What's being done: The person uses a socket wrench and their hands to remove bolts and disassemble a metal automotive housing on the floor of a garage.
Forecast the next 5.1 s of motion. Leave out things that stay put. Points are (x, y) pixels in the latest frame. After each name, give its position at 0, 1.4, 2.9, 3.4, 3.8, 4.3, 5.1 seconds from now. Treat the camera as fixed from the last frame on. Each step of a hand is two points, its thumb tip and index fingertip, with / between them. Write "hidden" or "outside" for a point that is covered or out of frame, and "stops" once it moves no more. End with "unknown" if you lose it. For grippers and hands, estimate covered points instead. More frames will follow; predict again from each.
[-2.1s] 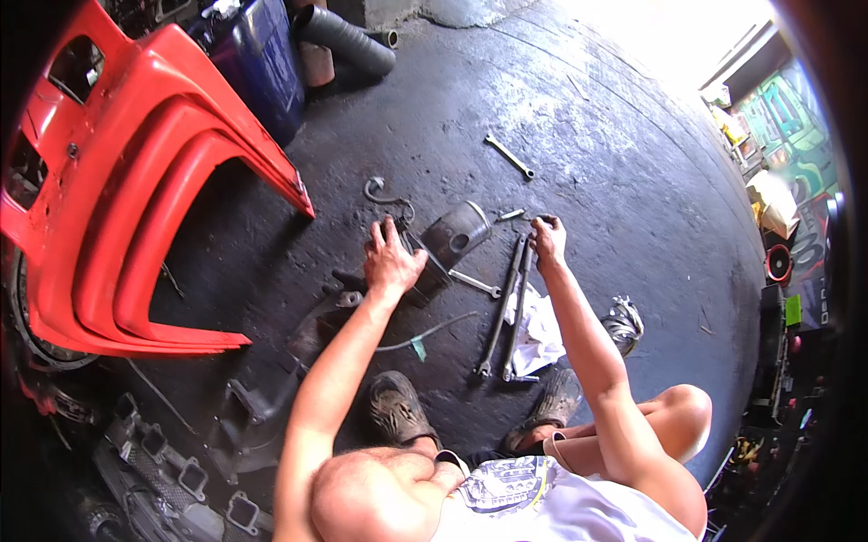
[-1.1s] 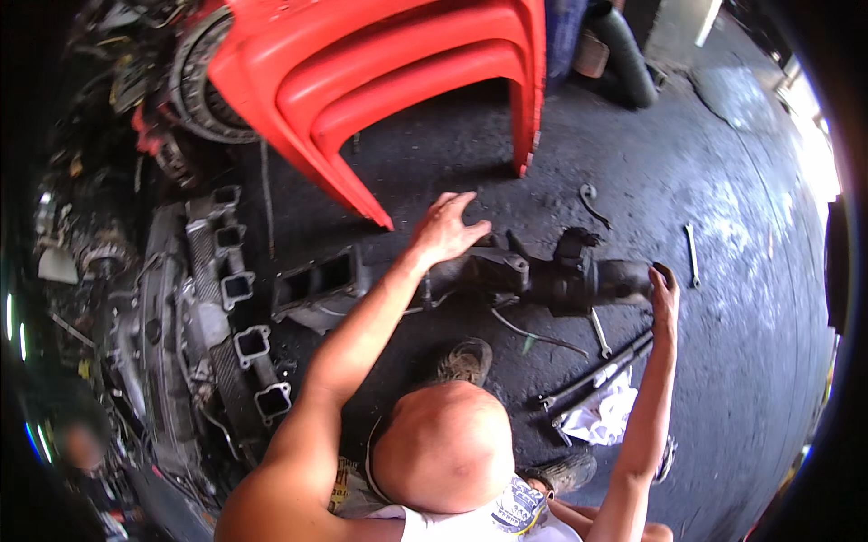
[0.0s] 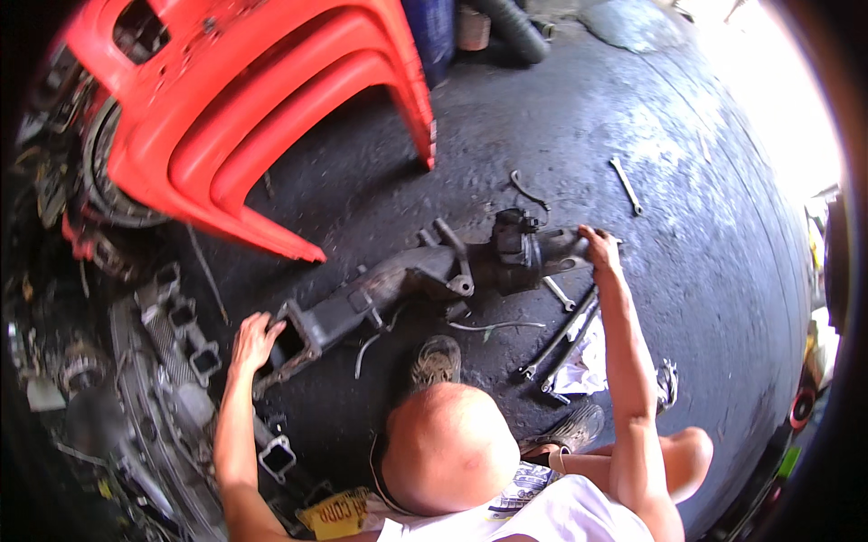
grey metal intake housing: (434, 274) (439, 256) (452, 258) (460, 263) (462, 261) stops
short combination wrench: (557, 293) (550, 285) (602, 190) (539, 198) (540, 207) (548, 210) (551, 206)
left hand: (280, 324)/(266, 323) (307, 374)/(286, 357) (497, 241)/(486, 201) (526, 197)/(528, 217) (513, 195)/(524, 216) (526, 200)/(528, 217) (519, 210)/(523, 214)
right hand: (582, 225)/(582, 231) (549, 298)/(554, 282) (601, 207)/(606, 189) (544, 205)/(548, 204) (548, 220)/(550, 219) stops

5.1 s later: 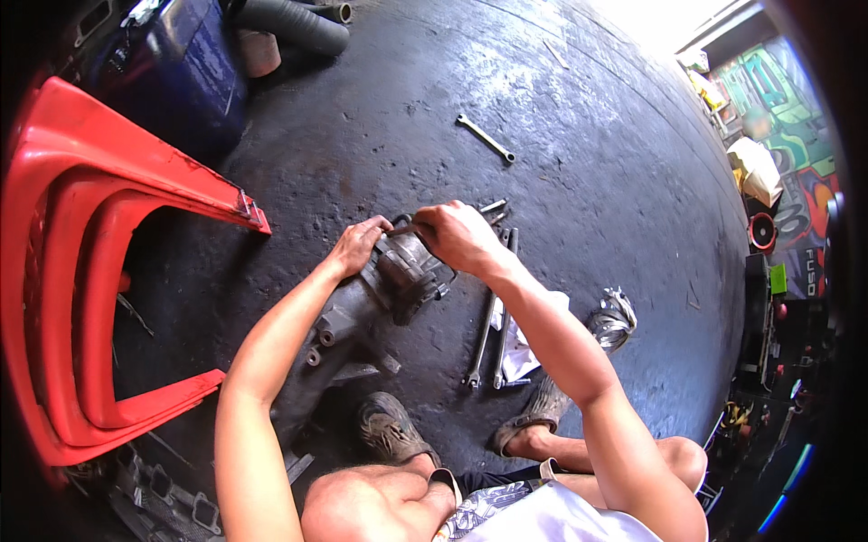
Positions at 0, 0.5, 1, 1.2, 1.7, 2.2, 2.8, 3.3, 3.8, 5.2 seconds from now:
long steel socket wrench bar: (506, 314) (506, 314) (506, 314) (506, 314) (521, 264) (502, 240) (501, 244) (462, 168) (427, 225) (551, 269)
left hand: (380, 231)/(388, 230) (381, 235)/(386, 230) (383, 227)/(385, 224) (384, 237)/(387, 233) (385, 231)/(390, 227) (381, 246)/(383, 236) (394, 257)/(378, 224) (371, 232)/(387, 234) (372, 234)/(389, 237) (360, 238)/(371, 237)
right hand: (421, 232)/(421, 224) (423, 223)/(424, 222) (488, 299)/(504, 301) (478, 329)/(494, 329) (510, 281)/(508, 286) (488, 260)/(485, 264) (486, 260)/(484, 263) (473, 189)/(479, 188) (448, 209)/(452, 209) (550, 297)/(550, 299)

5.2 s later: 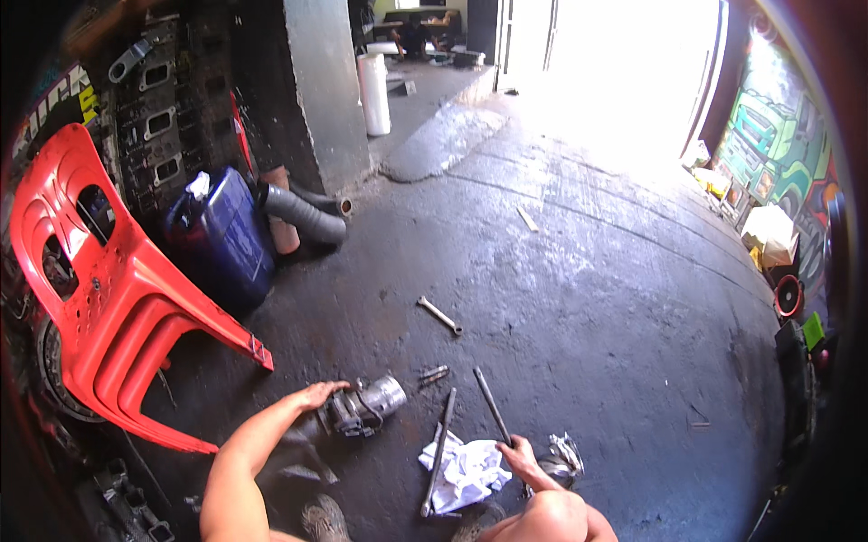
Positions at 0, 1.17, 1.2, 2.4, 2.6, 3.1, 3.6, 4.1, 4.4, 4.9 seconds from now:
grey metal intake housing: (312, 424) (316, 428) (317, 427) (342, 423) (336, 427) (303, 433) (314, 439) stops
long steel socket wrench bar: (499, 421) (479, 442) (481, 441) (445, 438) (445, 438) (473, 430) (522, 423) (463, 364) (378, 319) (410, 340)
left hand: (335, 384)/(348, 386) (353, 385)/(349, 390) (350, 386)/(346, 391) (368, 400)/(366, 406) (369, 395)/(368, 401) (338, 384)/(339, 397) (347, 384)/(361, 392) (345, 384)/(365, 395) (334, 380)/(363, 394) (341, 383)/(365, 398)
right hand: (498, 446)/(504, 447) (493, 468)/(497, 462) (491, 468)/(495, 463) (433, 313)/(431, 317) (446, 351)/(443, 337) (487, 463)/(496, 442) (526, 446)/(536, 438) (478, 358)/(497, 382) (390, 319)/(412, 344) (406, 316)/(415, 347)

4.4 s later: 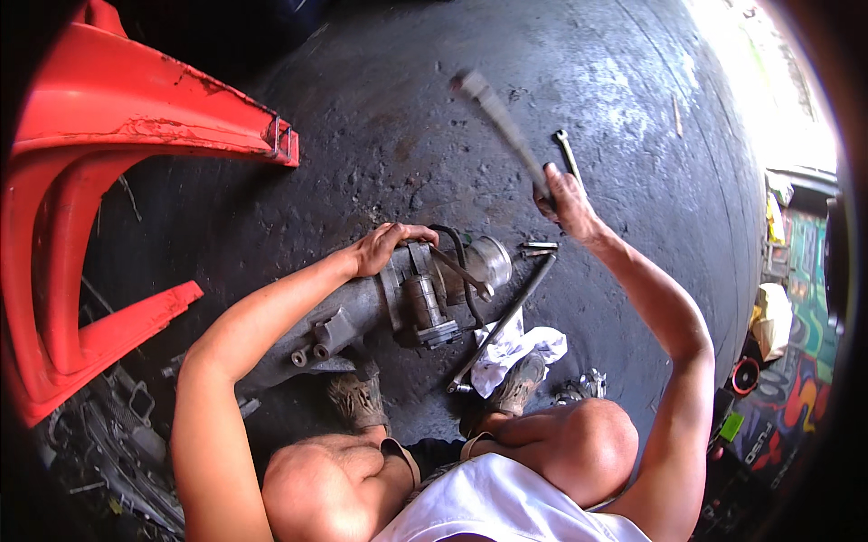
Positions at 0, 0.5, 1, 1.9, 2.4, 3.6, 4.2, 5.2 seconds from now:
short combination wrench: (460, 270) (462, 275) (467, 286) (461, 286) (461, 293) (462, 296) (459, 291) (450, 252)
long steel socket wrench bar: (522, 152) (557, 211) (490, 284) (542, 228) (619, 169) (557, 216) (533, 287) (588, 300)
left hand: (405, 221)/(433, 240) (415, 226)/(435, 248) (417, 231)/(434, 256) (422, 233)/(437, 257) (429, 236)/(440, 259) (435, 241)/(440, 259) (431, 235)/(439, 257) (416, 215)/(428, 234)
right hand: (549, 168)/(547, 211) (567, 172)/(553, 219) (522, 270)/(526, 287) (570, 226)/(578, 261) (623, 185)/(602, 226) (578, 240)/(556, 273) (556, 285)/(568, 309) (484, 271)/(475, 261)

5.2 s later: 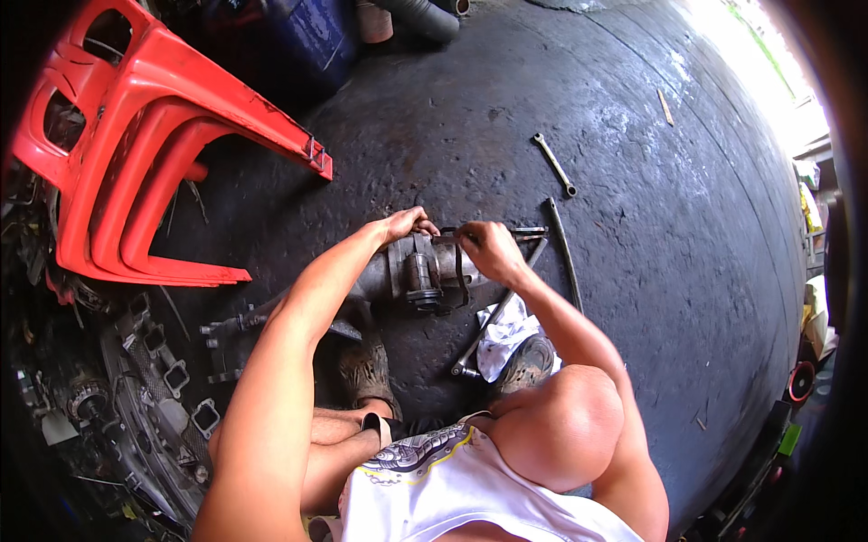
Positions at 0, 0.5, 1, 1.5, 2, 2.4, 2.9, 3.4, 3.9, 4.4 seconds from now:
short combination wrench: (446, 237) (452, 235) (444, 240) (447, 243) (447, 242) (444, 245) (459, 248) (446, 247) (434, 246) (436, 253)
long steel socket wrench bar: (566, 257) (566, 257) (571, 256) (545, 202) (510, 209) (484, 235) (518, 180) (485, 255) (521, 211) (490, 238)
right hand: (466, 239)/(461, 236) (461, 234)/(460, 234) (573, 297)/(586, 283) (568, 221)/(565, 240) (529, 210)/(540, 235) (508, 222)/(523, 236) (539, 191)/(540, 211) (516, 260)/(512, 255) (543, 236)/(535, 257) (505, 256)/(496, 243)

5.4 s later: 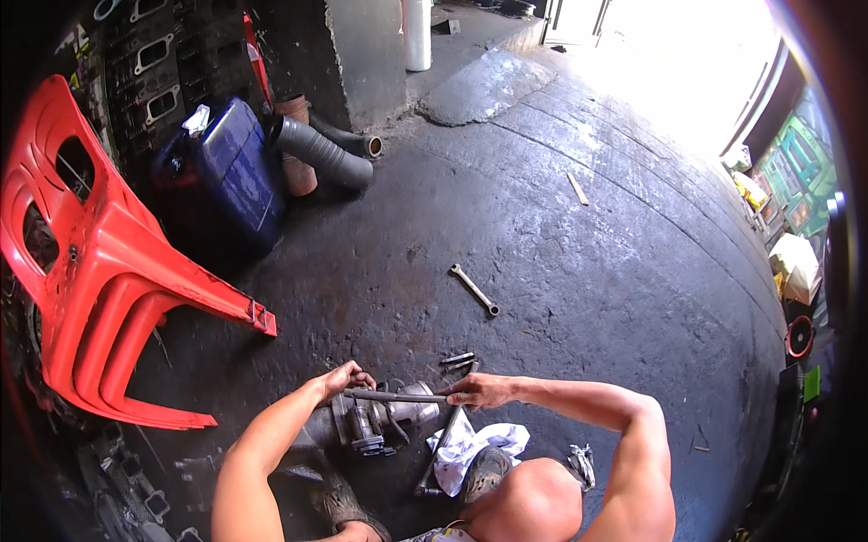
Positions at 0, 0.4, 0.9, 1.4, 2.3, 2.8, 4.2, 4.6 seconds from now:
short combination wrench: (381, 405) (385, 401) (389, 397) (388, 399) (379, 401) (374, 387) (375, 367) (357, 371)
long steel socket wrench bar: (418, 397) (430, 391) (439, 356) (430, 414) (514, 379) (514, 379) (512, 355) (493, 365)
left hand: (360, 368)/(376, 387) (353, 370)/(364, 386) (361, 362)/(371, 379) (359, 363)/(364, 376) (365, 369)/(377, 384) (364, 368)/(375, 381) (363, 370)/(365, 385) (349, 375)/(348, 388)
right hand: (449, 389)/(440, 375) (454, 398)/(443, 390) (469, 379)/(462, 374) (474, 416)/(468, 406) (393, 422)/(390, 406) (389, 398)/(395, 398) (532, 385)/(535, 382) (506, 392)/(517, 386)

